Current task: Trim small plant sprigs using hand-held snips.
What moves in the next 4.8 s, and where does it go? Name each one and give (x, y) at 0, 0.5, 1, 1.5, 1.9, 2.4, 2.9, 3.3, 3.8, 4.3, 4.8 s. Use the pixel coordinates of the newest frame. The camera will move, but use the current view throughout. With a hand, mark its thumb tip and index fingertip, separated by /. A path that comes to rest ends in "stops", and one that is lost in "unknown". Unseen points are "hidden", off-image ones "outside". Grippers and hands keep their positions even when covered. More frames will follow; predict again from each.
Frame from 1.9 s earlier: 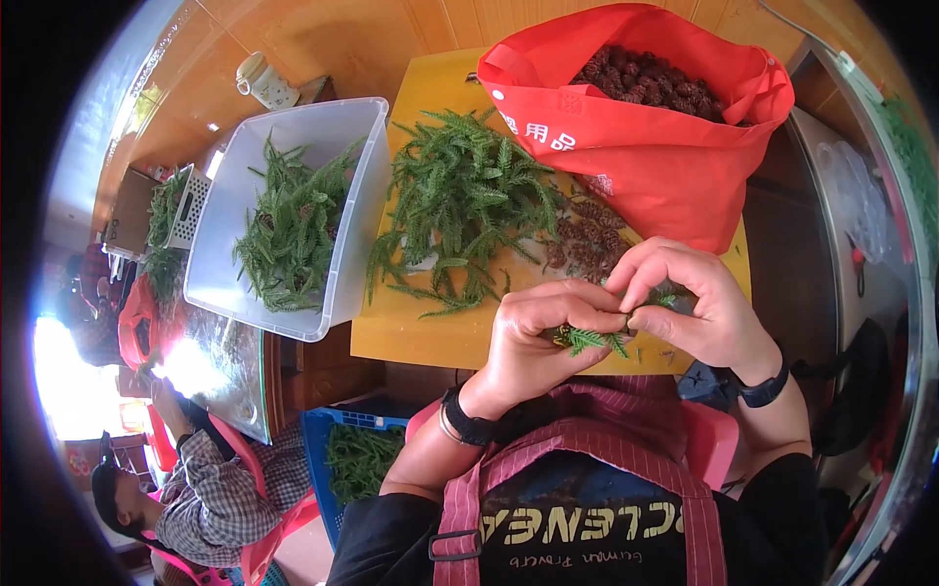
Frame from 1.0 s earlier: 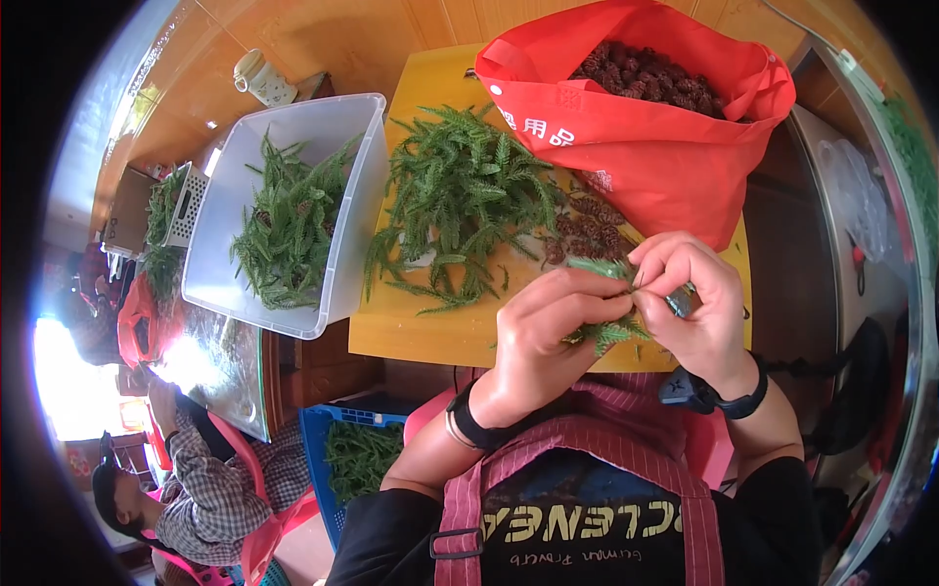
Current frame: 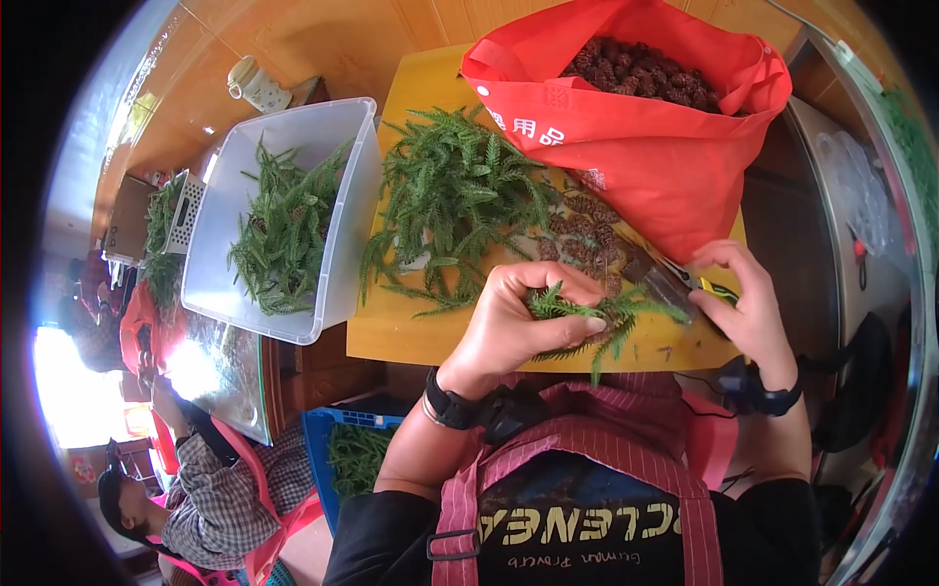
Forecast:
green sprig bunch with pine cone: (602, 316) (601, 330) (603, 341) (596, 358) (594, 365) (593, 375) (586, 376) (587, 365) (583, 283) (560, 232) (570, 274)
yellow and black pliers: (694, 283) (700, 290) (713, 304) (683, 315) (682, 315) (681, 319) (671, 321) (674, 315) (678, 278) (660, 287) (701, 278)
left hand: (594, 330)/(585, 308) (588, 333)/(577, 303) (591, 342)/(581, 313) (586, 362)/(580, 330) (585, 364)/(579, 334) (578, 377)/(584, 345) (575, 376)/(576, 347) (579, 366)/(573, 338) (596, 290)/(586, 273) (562, 285)/(590, 253) (555, 269)/(539, 247)
right hand: (696, 310)/(701, 267) (718, 321)/(725, 296) (737, 333)/(757, 324) (711, 344)/(740, 320) (710, 336)/(735, 314) (704, 344)/(722, 318) (700, 344)/(722, 318) (704, 332)/(729, 312) (701, 305)/(723, 294) (678, 322)/(701, 323) (711, 312)/(728, 303)

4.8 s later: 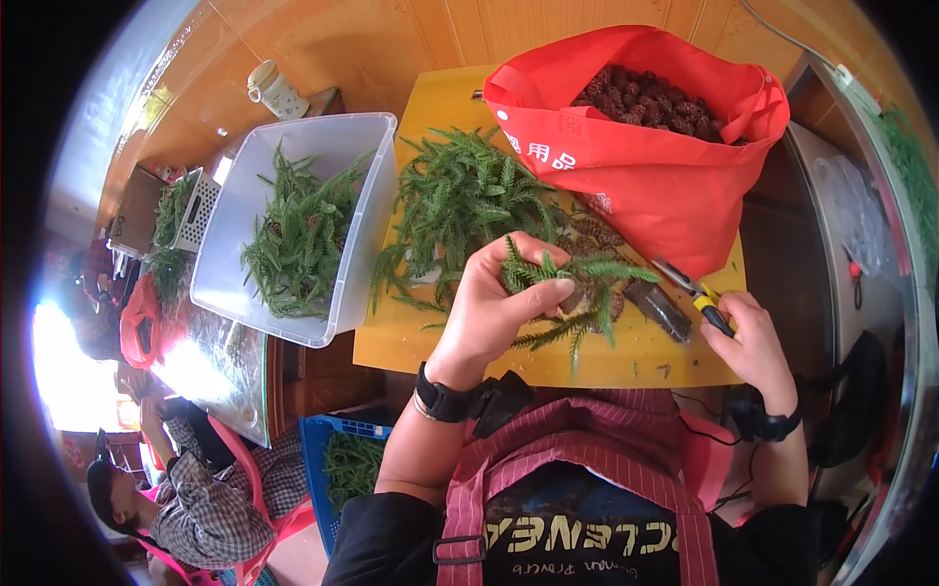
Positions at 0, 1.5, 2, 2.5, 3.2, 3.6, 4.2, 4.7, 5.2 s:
green sprig bunch with pine cone: (578, 290) (606, 354) (603, 326) (609, 362) (609, 364) (608, 328) stops
left hand: (564, 285)/(549, 264) (606, 350)/(602, 321) (615, 337)/(613, 321) (606, 360)/(602, 328) (610, 364)/(607, 330) (611, 337)/(608, 316) (613, 339)/(605, 319) (613, 329)/(619, 315) (618, 340)/(615, 318)
right hand: (709, 330)/(725, 321) (645, 337)/(635, 293) (649, 323)/(656, 303) (652, 345)/(650, 311) (656, 330)/(655, 309) (661, 318)/(666, 297) (665, 317)/(671, 298) (667, 304)/(682, 295) (667, 298)/(680, 288)

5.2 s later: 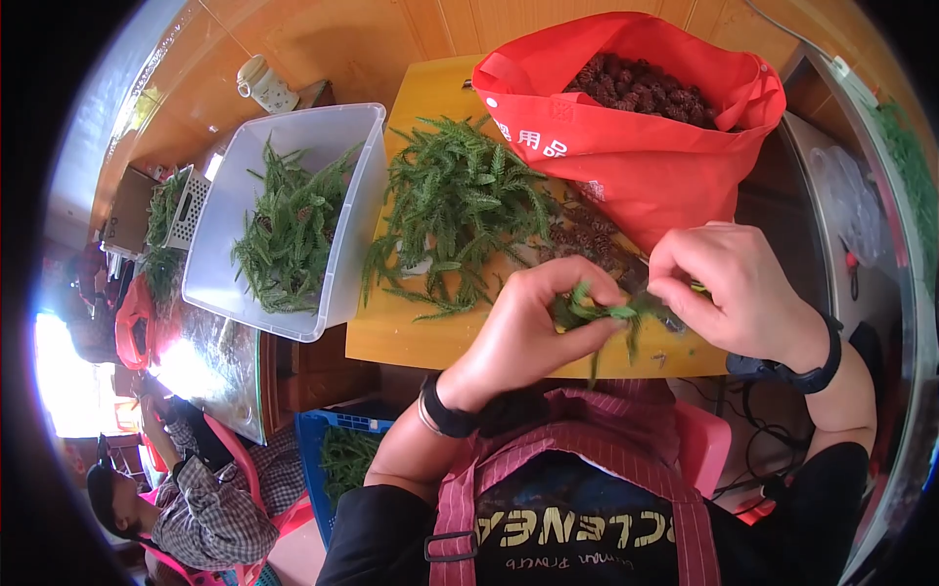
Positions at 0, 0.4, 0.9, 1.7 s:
green sprig bunch with pine cone: (602, 312) (605, 341) (601, 313) (610, 314)
right hand: (661, 287)/(674, 277) (662, 290)/(665, 274) (665, 292)/(667, 285) (680, 291)/(691, 277)

